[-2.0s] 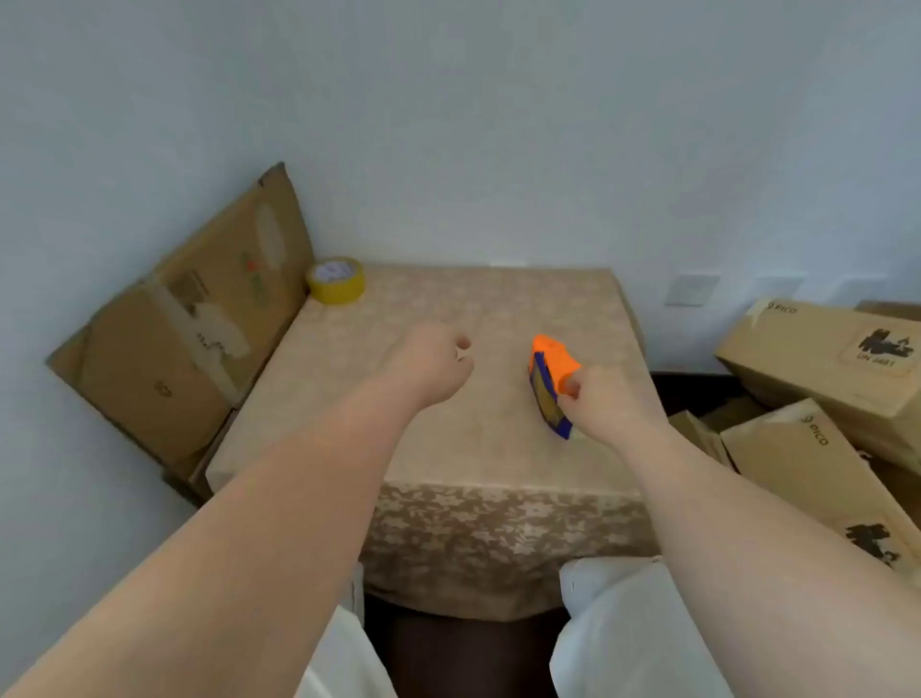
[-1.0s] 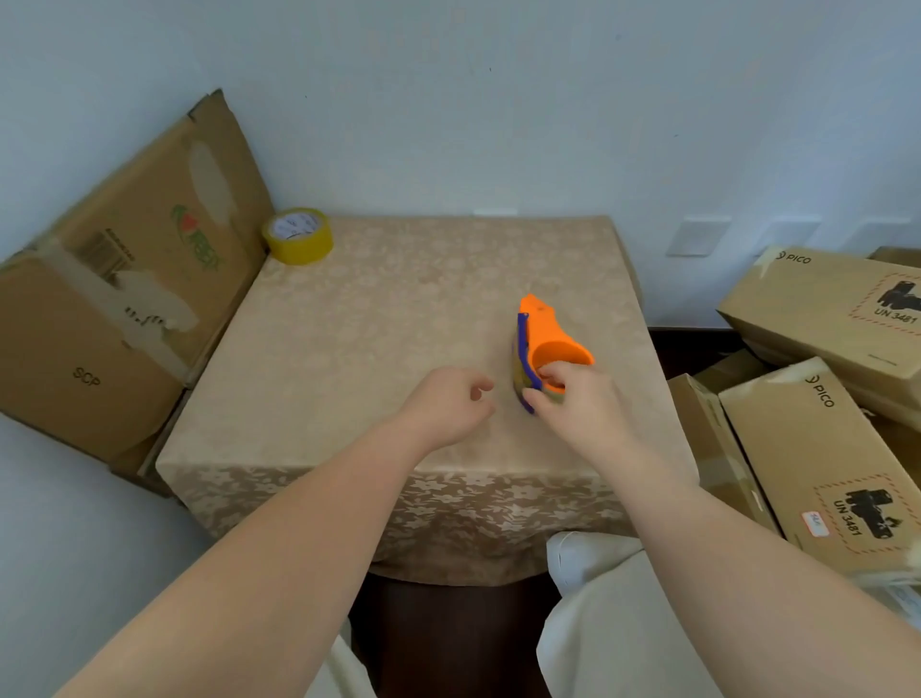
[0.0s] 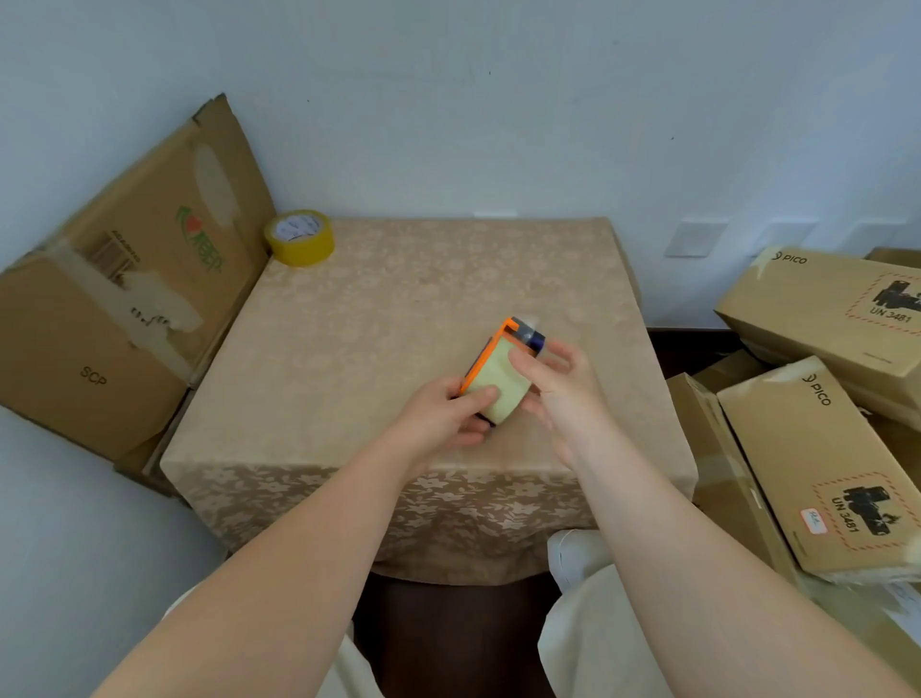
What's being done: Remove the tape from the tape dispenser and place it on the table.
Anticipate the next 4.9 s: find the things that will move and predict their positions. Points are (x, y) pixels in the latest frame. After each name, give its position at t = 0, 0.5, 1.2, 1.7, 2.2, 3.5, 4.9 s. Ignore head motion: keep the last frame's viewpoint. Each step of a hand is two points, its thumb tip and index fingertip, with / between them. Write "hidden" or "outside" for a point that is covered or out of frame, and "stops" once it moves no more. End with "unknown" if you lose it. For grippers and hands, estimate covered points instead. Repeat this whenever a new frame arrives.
orange and blue tape dispenser: (498, 357) (495, 371) (479, 375) (471, 377) (480, 379) (481, 387) (481, 387)
thin pale tape roll: (502, 383) (495, 397) (494, 382) (498, 374) (522, 374) (503, 358) (497, 233)
left hand: (498, 394)/(497, 396) (479, 378)/(493, 381) (464, 372)/(472, 374) (467, 361)/(476, 365) (464, 363)/(468, 362) (483, 371)/(497, 336) (485, 241)/(500, 230)
right hand: (513, 357)/(538, 341) (499, 369)/(518, 372) (505, 353)/(510, 365) (518, 329)/(517, 350) (523, 338)/(522, 348) (516, 302)/(511, 303) (513, 220)/(503, 221)

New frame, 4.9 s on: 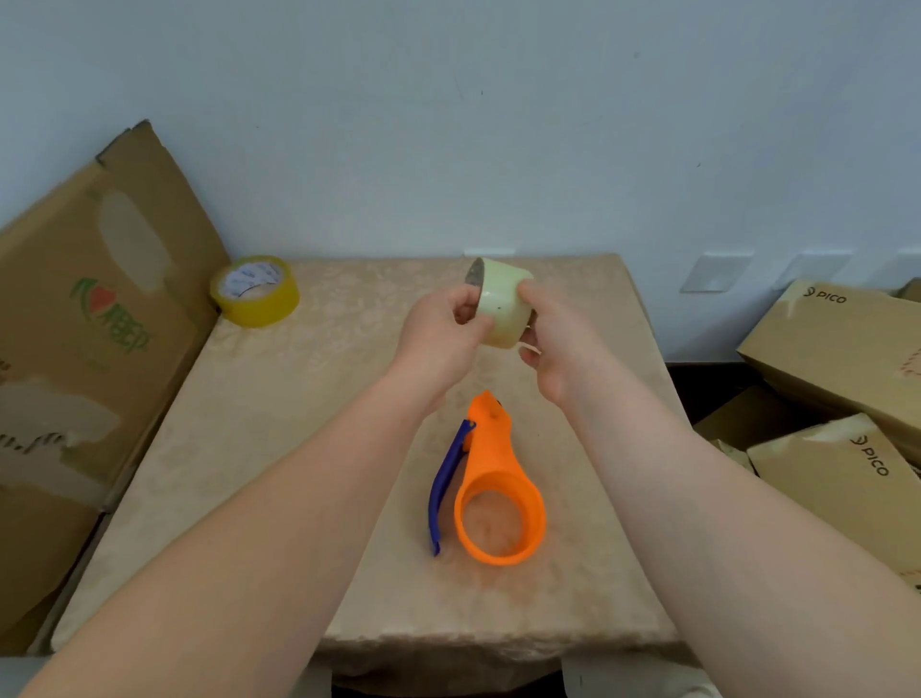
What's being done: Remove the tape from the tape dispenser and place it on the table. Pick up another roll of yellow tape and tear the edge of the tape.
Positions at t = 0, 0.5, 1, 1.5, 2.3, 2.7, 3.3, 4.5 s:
thin pale tape roll: (499, 301) (560, 258) (611, 260) stops
yellow tape roll: (255, 291) (255, 291) (255, 291) (255, 291) (254, 287) (276, 318) (352, 384) (443, 613)
left hand: (487, 319)/(505, 303) (484, 289)/(489, 283) (475, 296)/(482, 288) (418, 289)/(426, 282) (266, 325)/(260, 292) (283, 334)/(287, 330) (333, 351)/(345, 362) outside
right hand: (521, 287)/(508, 290) (561, 268)/(549, 269) (571, 292)/(568, 273) (467, 299)/(457, 310) (372, 388)/(375, 370) (370, 381)/(374, 370) (372, 332)/(347, 360) (459, 644)/(431, 599)

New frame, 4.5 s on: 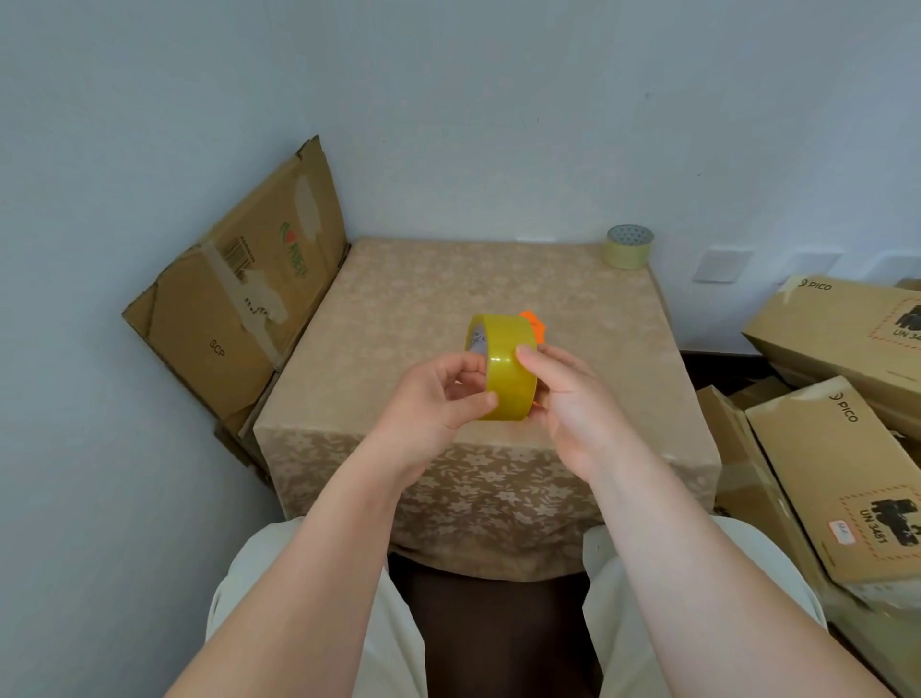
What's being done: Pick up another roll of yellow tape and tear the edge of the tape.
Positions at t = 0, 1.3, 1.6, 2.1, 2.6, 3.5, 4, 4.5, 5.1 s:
yellow tape roll: (502, 367) (502, 354) (506, 366) (496, 372) (495, 400) (503, 371) (515, 364) stops
left hand: (497, 399)/(506, 376) (493, 412)/(494, 389) (500, 391)/(498, 369) (485, 364)/(505, 355) (490, 357)/(503, 356) (470, 346)/(479, 321) (482, 352)/(494, 336) (468, 348)/(473, 318) (478, 351)/(479, 333)
right hand: (514, 348)/(498, 351) (513, 345)/(496, 343) (508, 349)/(494, 350) (482, 363)/(502, 297) (488, 358)/(504, 396) (490, 359)/(492, 354) (489, 365)/(504, 369) (485, 367)/(502, 374) (485, 363)/(495, 362)

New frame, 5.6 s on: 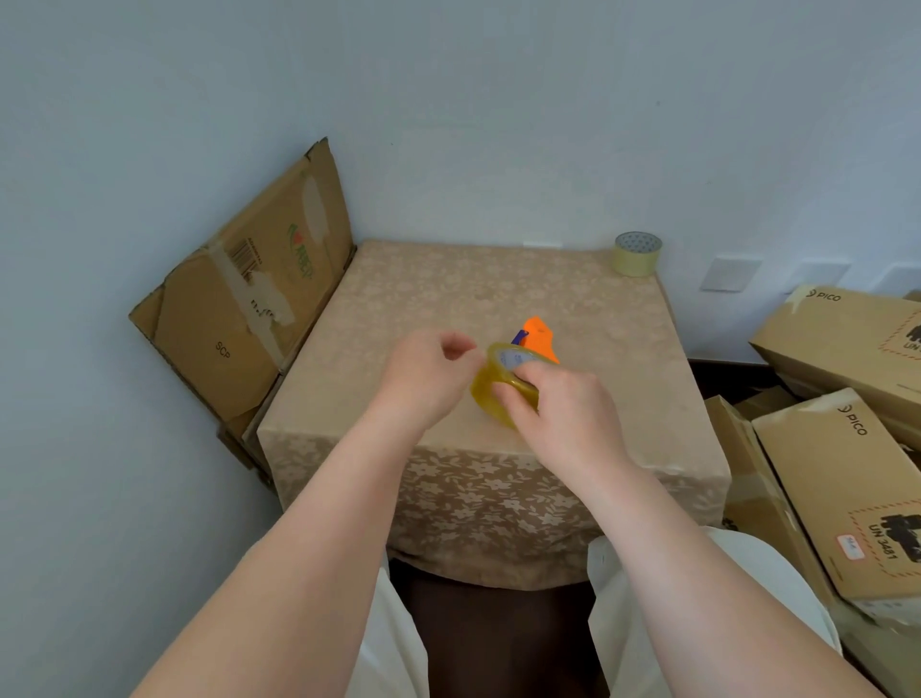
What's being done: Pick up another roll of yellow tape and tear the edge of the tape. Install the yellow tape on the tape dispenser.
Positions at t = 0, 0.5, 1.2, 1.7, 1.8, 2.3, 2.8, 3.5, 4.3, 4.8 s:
orange and blue tape dispenser: (537, 341) (537, 341) (537, 341) (537, 341) (537, 341) (537, 341) (537, 341) (526, 356) (537, 346) (530, 381)
yellow tape roll: (509, 383) (514, 390) (498, 414) (515, 436) (509, 442) (507, 436) (505, 422) (455, 408) (480, 407) (479, 409)
left hand: (480, 346)/(482, 344) (484, 343)/(489, 357) (449, 346)/(464, 350) (475, 327)/(482, 338) (477, 343)/(474, 342) (500, 363)/(469, 350) (496, 383)/(480, 363) (453, 388)/(420, 365) (470, 374)/(443, 357) (480, 354)/(509, 344)
right hand: (498, 376)/(505, 379) (498, 372)/(503, 379) (474, 401)/(478, 349) (501, 371)/(492, 369) (500, 372)/(489, 378) (505, 361)/(496, 372) (498, 359)/(488, 325) (515, 398)/(523, 390) (520, 387)/(519, 373) (524, 384)/(498, 375)

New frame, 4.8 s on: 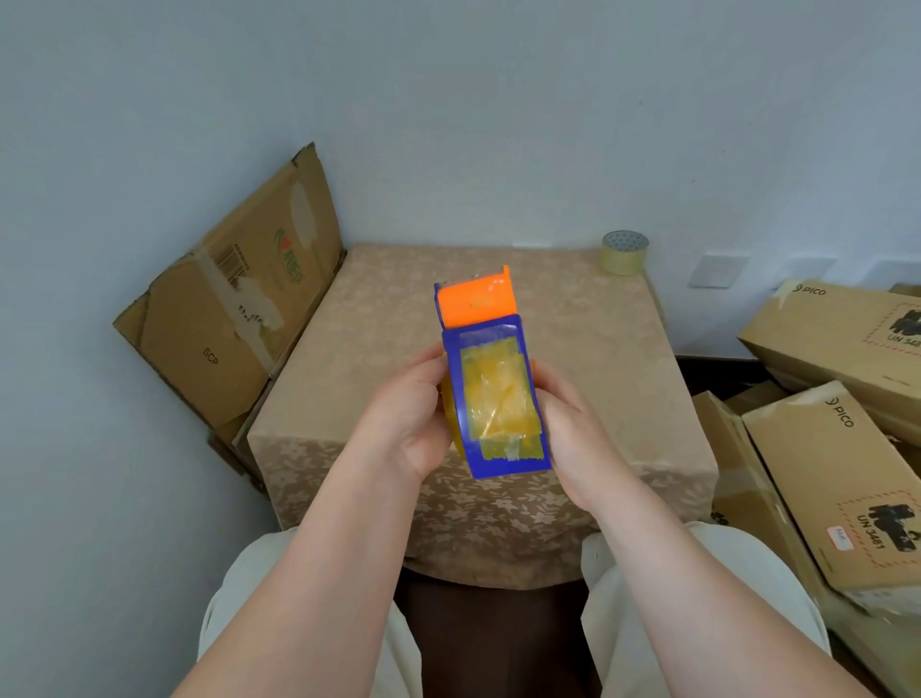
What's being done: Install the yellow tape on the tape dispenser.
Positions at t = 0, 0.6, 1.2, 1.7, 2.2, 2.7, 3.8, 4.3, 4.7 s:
orange and blue tape dispenser: (492, 377) (507, 378) (471, 393) (466, 419) (478, 401) (484, 388) (499, 358) (494, 370) (489, 364)
yellow tape roll: (463, 409) (498, 435) (487, 391) (480, 359) (480, 349) (492, 334) (500, 312) (490, 321) (485, 313)
left hand: (463, 354)/(492, 344) (485, 360)/(495, 349) (469, 366)/(484, 357) (472, 371)/(469, 382) (497, 337)/(482, 375) (481, 343)/(479, 348) (430, 298)/(467, 323) (467, 297)/(477, 324) (438, 272)/(468, 310)
right hand: (506, 383)/(480, 374) (520, 374)/(476, 372) (482, 469)/(459, 398) (505, 475)/(489, 428) (516, 436)/(491, 392) (523, 425)/(509, 397) (467, 412)/(484, 360) (473, 428)/(479, 378) (476, 425)/(477, 380)

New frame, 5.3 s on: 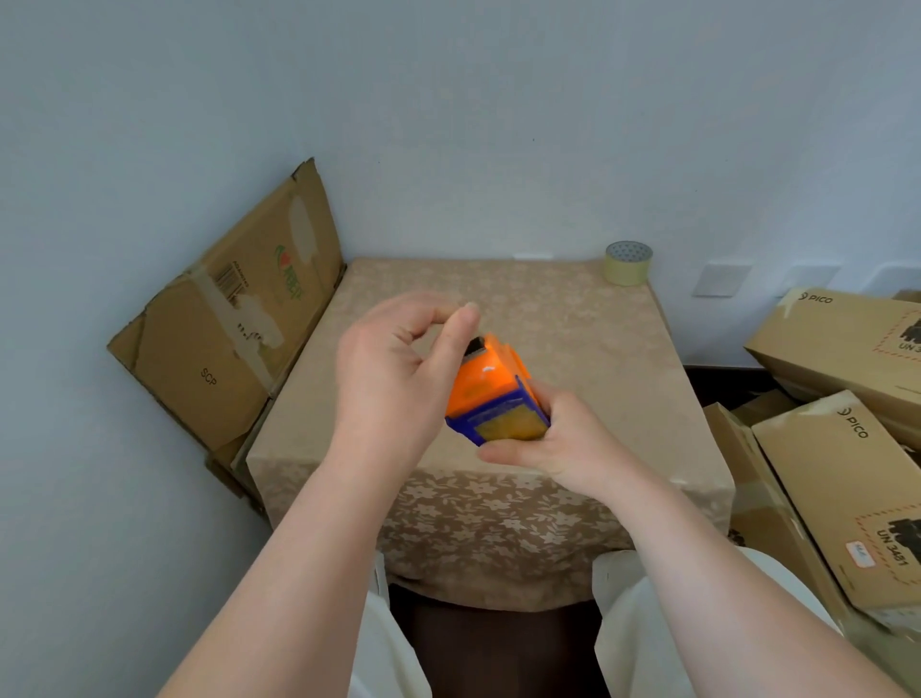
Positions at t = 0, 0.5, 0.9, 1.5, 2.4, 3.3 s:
orange and blue tape dispenser: (494, 390) (522, 376) (523, 349) (484, 343) (494, 317) (503, 328)
yellow tape roll: (502, 380) (506, 412) (505, 420) (486, 402) (486, 338) (501, 349)
left hand: (466, 303)/(476, 325) (432, 324)/(417, 289) (512, 391)/(515, 380) (470, 370)/(471, 361) (499, 359)/(508, 343) (494, 359)/(482, 333)
right hand: (471, 450)/(474, 400) (513, 387)/(505, 390) (509, 369)/(491, 352) (479, 398)/(469, 373) (503, 330)/(509, 336) (515, 349)/(527, 342)

